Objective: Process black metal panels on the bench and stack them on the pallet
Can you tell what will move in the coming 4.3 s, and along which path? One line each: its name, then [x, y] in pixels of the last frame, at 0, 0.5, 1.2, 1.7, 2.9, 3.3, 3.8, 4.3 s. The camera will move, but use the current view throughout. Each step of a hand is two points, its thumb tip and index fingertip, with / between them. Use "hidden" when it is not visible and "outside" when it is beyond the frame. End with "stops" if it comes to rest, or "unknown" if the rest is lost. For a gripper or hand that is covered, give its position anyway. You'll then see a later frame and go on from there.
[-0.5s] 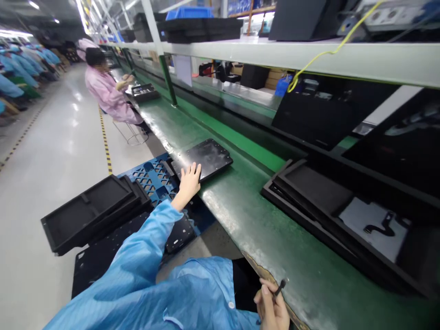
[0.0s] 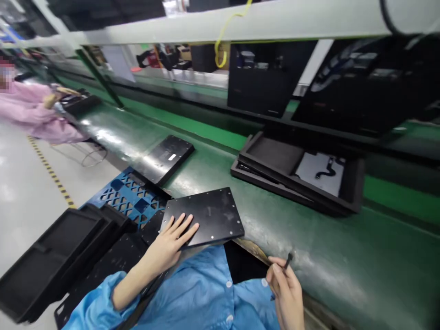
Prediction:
plain black metal panel: [203, 217] [293, 255] [303, 259] [303, 261] [302, 260] [307, 260] [309, 259] [301, 234]
thin black pry tool: [287, 262] outside [313, 329] outside [315, 325] outside outside [306, 282]
left hand: [172, 244]/[198, 226] [266, 276]/[287, 264] [337, 262]/[336, 237] [336, 266]/[337, 243] [334, 264]/[336, 243] [329, 291]/[340, 259] [306, 286]/[327, 288] [352, 229]/[349, 228]
right hand: [274, 265]/[269, 259] outside outside/[301, 315] [312, 329]/[304, 312] outside/[311, 314] outside/[318, 327] outside [307, 293]/[310, 280]

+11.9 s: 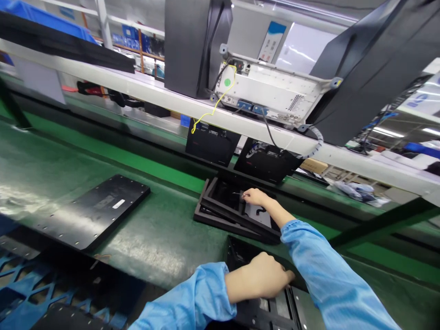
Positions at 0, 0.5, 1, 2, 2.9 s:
plain black metal panel: [260, 278] [262, 284] [267, 282] [282, 304] [270, 296]
thin black pry tool: [238, 193] [230, 198] [326, 257] hidden [328, 323]
left hand: [285, 284]/[286, 279] [281, 288]/[280, 285] [279, 303]/[286, 291] outside/[308, 329] outside
right hand: [241, 198]/[243, 199] [232, 205]/[232, 204] [322, 264]/[314, 257] unknown

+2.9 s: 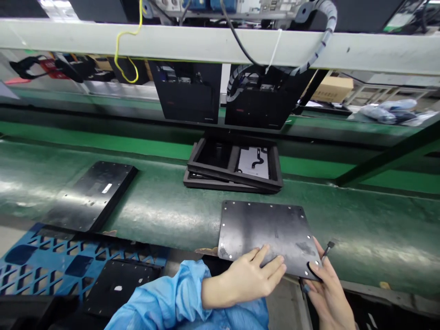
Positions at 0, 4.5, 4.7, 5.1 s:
plain black metal panel: [267, 238] [98, 292] [102, 289] [102, 289]
thin black pry tool: [325, 253] [182, 243] [181, 242] [200, 232]
left hand: [270, 276]/[283, 268] [131, 279]/[137, 279] unknown
right hand: [306, 258]/[310, 240] [173, 258]/[180, 252] [172, 257]/[179, 251] [189, 246]/[198, 237]

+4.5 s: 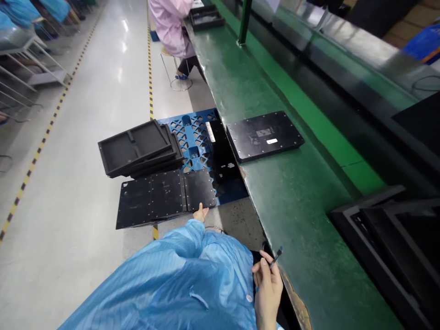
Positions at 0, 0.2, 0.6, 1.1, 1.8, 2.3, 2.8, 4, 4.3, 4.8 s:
black metal panel with white label: [264, 135] [264, 135] [264, 135] [266, 142] [278, 251] outside outside outside outside outside
thin black pry tool: [275, 258] [277, 259] [306, 287] [296, 296] outside outside outside outside outside outside
right hand: [263, 259]/[261, 253] [264, 259]/[262, 253] [288, 280]/[289, 274] [288, 291]/[281, 278] outside outside outside outside outside outside

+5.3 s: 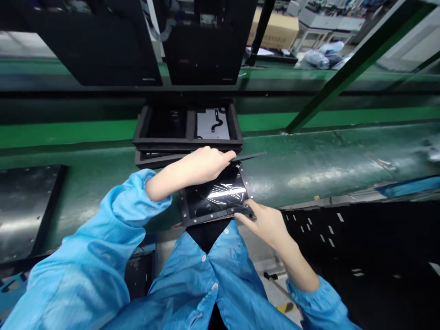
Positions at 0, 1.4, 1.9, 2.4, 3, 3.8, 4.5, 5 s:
black metal panel with white label: [214, 183] [207, 195] [212, 188] [214, 190] [222, 185] [220, 192] [215, 193] [215, 208]
thin black pry tool: [249, 214] [253, 63] [209, 85] [182, 99] [257, 173] [264, 181] [253, 190] [255, 210]
grey-backed screen with flex cable: [217, 193] [217, 95] [185, 110] [163, 120] stops
left hand: [224, 165]/[230, 163] [232, 165]/[233, 163] [237, 186]/[238, 182] [237, 191]/[238, 184] [236, 206]/[241, 194] [231, 220]/[238, 206] [188, 211]/[176, 195] [186, 233]/[173, 217]
right hand: [238, 213]/[243, 206] [233, 88]/[238, 94] unknown

